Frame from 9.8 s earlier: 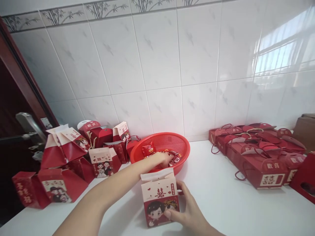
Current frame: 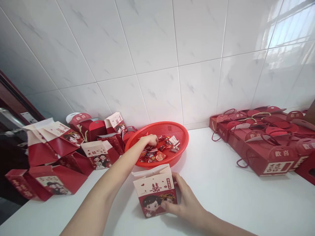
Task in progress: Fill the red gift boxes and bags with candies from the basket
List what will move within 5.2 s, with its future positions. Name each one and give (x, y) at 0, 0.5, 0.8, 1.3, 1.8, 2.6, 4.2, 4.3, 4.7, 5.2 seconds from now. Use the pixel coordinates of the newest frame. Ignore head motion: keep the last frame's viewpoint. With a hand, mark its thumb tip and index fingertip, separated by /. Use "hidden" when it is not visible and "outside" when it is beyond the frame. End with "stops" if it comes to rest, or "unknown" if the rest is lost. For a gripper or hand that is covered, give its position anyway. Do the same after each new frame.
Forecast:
dark brown and white candy packet: hidden hidden (157, 141) (158, 143) (153, 137) (160, 136) (177, 133) stops

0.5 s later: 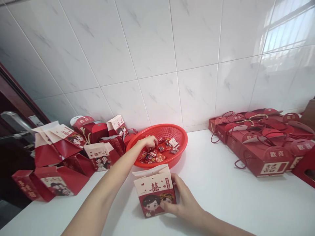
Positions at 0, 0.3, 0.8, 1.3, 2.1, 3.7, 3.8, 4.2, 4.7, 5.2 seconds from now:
dark brown and white candy packet: hidden (157, 143) (158, 144) (153, 138) (160, 137) (177, 134) stops
left hand: (160, 142)/(160, 141) (153, 143)/(161, 138) (154, 147)/(157, 135) (154, 140)/(154, 133) (157, 138)/(159, 135) unknown

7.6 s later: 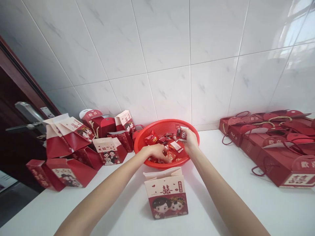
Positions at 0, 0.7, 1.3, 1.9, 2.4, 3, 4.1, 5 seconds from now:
dark brown and white candy packet: (182, 134) (182, 133) (183, 133) (181, 133) (179, 134) (172, 137) (179, 136) (178, 136)
small dark red candy: hidden hidden (164, 156) (164, 140) (163, 137) (165, 135) hidden hidden
left hand: (169, 159)/(164, 158) (169, 148)/(170, 145) (160, 165)/(166, 161) (167, 143)/(169, 139) (166, 141)/(168, 133) (165, 133)/(165, 129) (164, 153)/(170, 152) (162, 144)/(168, 138)
right hand: (181, 129)/(181, 129) (181, 129)/(181, 129) (180, 129)/(182, 129) (180, 128)/(181, 129) (177, 131)/(178, 131) (168, 137)/(169, 136) (176, 131)/(177, 131) (174, 131)/(176, 132)

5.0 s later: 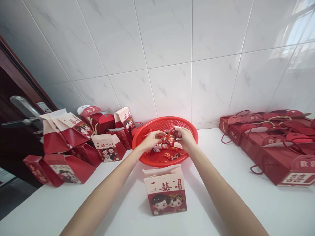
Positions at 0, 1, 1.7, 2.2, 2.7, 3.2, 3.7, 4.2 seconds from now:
pink and white cartoon candy packet: (157, 149) (157, 150) (157, 135) (155, 130) (154, 130) (152, 130) (150, 129) (153, 135)
left hand: (161, 142)/(167, 136) (157, 154)/(157, 144) (159, 135)/(154, 137) (155, 128)/(151, 131) (152, 127)/(147, 132) (150, 126)/(145, 130) (145, 125)/(143, 130) (151, 129)/(150, 134)
right hand: (174, 129)/(175, 130) (174, 128)/(176, 130) (173, 129)/(175, 130) (171, 131)/(172, 132) (173, 131)/(174, 131) (170, 132)/(168, 132) (172, 131)/(170, 131) (177, 127)/(176, 127)

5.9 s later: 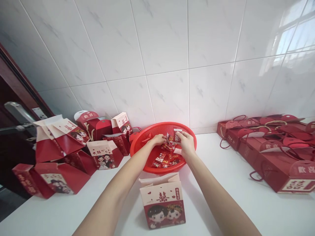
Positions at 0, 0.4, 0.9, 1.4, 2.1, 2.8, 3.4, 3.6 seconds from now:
red candy packet with white print: hidden hidden hidden (169, 132) (174, 132) (176, 137) stops
small red candy packet: hidden hidden hidden hidden hidden (165, 155) (168, 131) (168, 128)
left hand: (167, 135)/(166, 133) (165, 145)/(165, 143) unknown

